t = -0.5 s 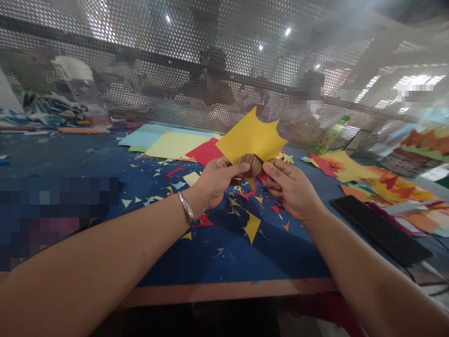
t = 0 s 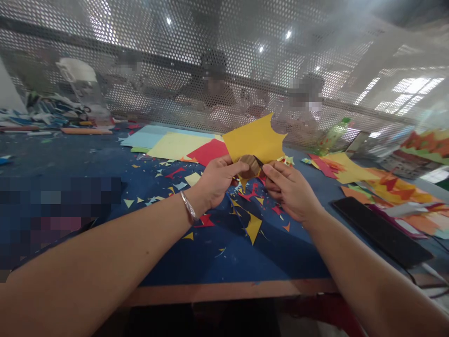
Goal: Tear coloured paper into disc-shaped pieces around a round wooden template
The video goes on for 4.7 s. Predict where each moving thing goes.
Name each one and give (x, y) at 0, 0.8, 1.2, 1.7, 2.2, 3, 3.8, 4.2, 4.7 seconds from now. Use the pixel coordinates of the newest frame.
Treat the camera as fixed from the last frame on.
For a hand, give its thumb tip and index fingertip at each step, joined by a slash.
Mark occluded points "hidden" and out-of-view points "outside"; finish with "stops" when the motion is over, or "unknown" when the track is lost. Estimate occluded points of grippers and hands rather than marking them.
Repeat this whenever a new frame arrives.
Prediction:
yellow paper sheet: (255, 140) (257, 141) (259, 142) (261, 141) (260, 141) (262, 143) (269, 145) (269, 147) (265, 156)

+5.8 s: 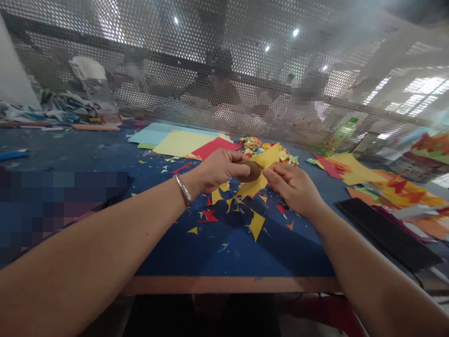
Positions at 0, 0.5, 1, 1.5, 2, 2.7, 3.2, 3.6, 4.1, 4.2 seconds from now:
yellow paper sheet: (261, 167) (260, 169) (256, 176) (255, 181) (256, 182) (252, 191) (248, 196) stops
scissors: hidden hidden hidden hidden hidden (259, 169) (278, 163) (275, 162) (270, 170) (270, 170)
left hand: (252, 174)/(254, 172) (251, 173)/(250, 172) (249, 177)/(253, 176) (247, 178)/(254, 176) (247, 180)/(253, 179) (245, 182)/(251, 164) (264, 170)/(257, 163) (262, 165)/(261, 163) stops
right hand: (263, 171)/(275, 186) (263, 171)/(275, 186) (261, 175)/(273, 187) (261, 175)/(273, 187) (261, 176)/(272, 188) (259, 173)/(265, 183) (266, 168)/(269, 173) (280, 156)/(278, 174) (271, 163)/(278, 180) (272, 162)/(278, 180)

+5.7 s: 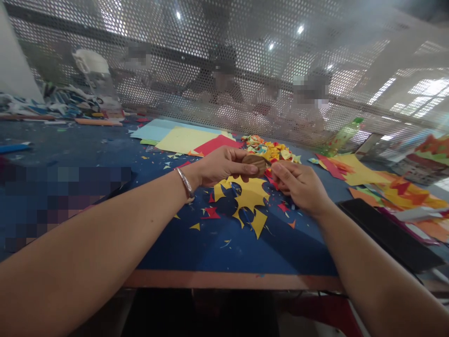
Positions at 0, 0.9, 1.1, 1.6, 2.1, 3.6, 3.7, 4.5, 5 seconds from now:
yellow paper sheet: (250, 193) (250, 193) (250, 193) (250, 193) (250, 193) (250, 193) (250, 193) (253, 193) (250, 177)
large wooden disc: (254, 165) (251, 168) (250, 168) (260, 170) (257, 168) (235, 178) (231, 195) (223, 216) (223, 216)
scissors: (271, 172) (267, 172) (270, 170) (279, 165) (272, 169) (278, 171) (270, 172) (264, 167) (266, 165)
left hand: (260, 172)/(264, 169) (257, 177)/(260, 177) (257, 178)/(257, 178) (267, 169)/(262, 169) (266, 167)/(265, 167) (244, 180)/(249, 174) (238, 194)/(246, 189) (243, 184)/(238, 171) (238, 167)/(237, 165)
right hand: (274, 164)/(279, 183) (270, 169)/(280, 187) (273, 164)/(275, 182) (265, 170)/(271, 174) (273, 166)/(270, 179) (278, 161)/(281, 178) (267, 166)/(276, 182) stops

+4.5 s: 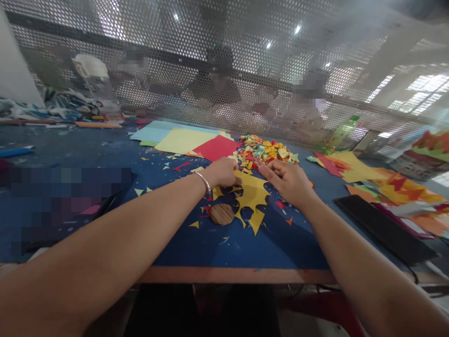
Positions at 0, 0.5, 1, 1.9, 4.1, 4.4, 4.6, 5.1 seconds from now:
yellow paper sheet: (251, 191) (248, 176) (235, 141) (237, 169) (237, 169) (237, 169) hidden hidden
scissors: (260, 166) (262, 164) (255, 183) (264, 197) stops
small wooden disc: (185, 197) (185, 197) (185, 197) (185, 198) (251, 185) (254, 177) (261, 168) (251, 178)
red paper sheet: (216, 148) (216, 148) (216, 148) (216, 148) (214, 137) (219, 116) (247, 120) (224, 140)
left hand: (241, 182)/(236, 170) (236, 166)/(235, 164) (228, 154)/(225, 141) (185, 198)/(194, 189) (206, 136)/(203, 134) (214, 132)/(212, 126) (242, 157)/(238, 147) (241, 168)/(252, 172)
right hand: (259, 168)/(270, 180) (261, 167)/(270, 179) (252, 183)/(265, 193) (252, 191)/(262, 192) (246, 193)/(248, 183) (247, 185)/(252, 174) (253, 175)/(258, 166) (247, 186)/(251, 172)

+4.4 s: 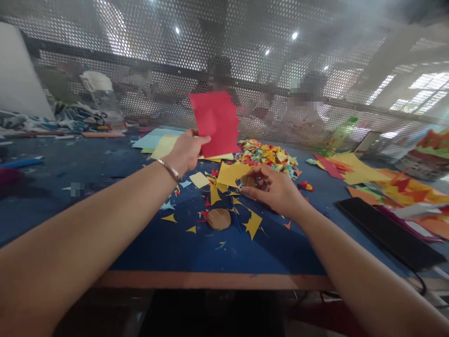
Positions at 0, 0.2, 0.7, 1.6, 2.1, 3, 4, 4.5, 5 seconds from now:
scissors: (260, 201) (260, 201) (260, 201) (260, 201) (260, 201) (260, 201) (250, 203) (255, 196) (256, 176)
small wooden disc: (248, 182) (254, 173) (248, 182) (243, 177) (247, 180) (244, 182) (244, 181) (247, 172) (238, 167)
red paper sheet: (215, 124) (241, 127) (219, 146) (222, 154) (230, 156) (229, 158) (228, 161) (228, 148) (217, 148)
left hand: (211, 139)/(210, 133) (237, 162)/(234, 153) (237, 173)/(247, 177) (241, 176)/(240, 177) (249, 181)/(242, 183) (254, 184)/(243, 182) (245, 180)/(237, 186) (249, 172)/(235, 183) (240, 166)/(236, 171)
right hand: (243, 190)/(248, 179) (248, 180)/(254, 170) (243, 190)/(247, 176) (251, 177)/(255, 174) (250, 176)/(260, 186) (247, 178)/(260, 187) (249, 189)/(256, 196) (246, 185)/(249, 183) (256, 165)/(250, 181)

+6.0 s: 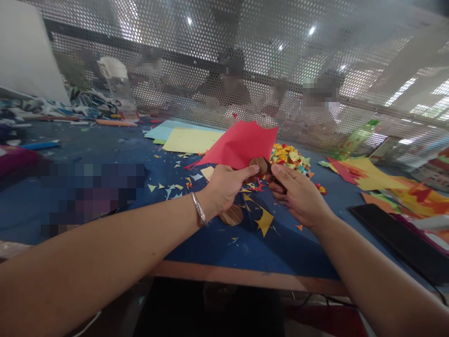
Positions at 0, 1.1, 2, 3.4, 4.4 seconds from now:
red paper sheet: (240, 146) (241, 146) (245, 135) (259, 155) (256, 157)
left hand: (263, 166)/(254, 176) (263, 166)/(258, 170) (263, 168)/(258, 172) (258, 166)/(253, 167) (261, 173)/(261, 171)
right hand: (272, 165)/(270, 181) (272, 165)/(270, 181) (270, 167)/(273, 184) (268, 166)/(268, 184) (269, 168)/(279, 187)

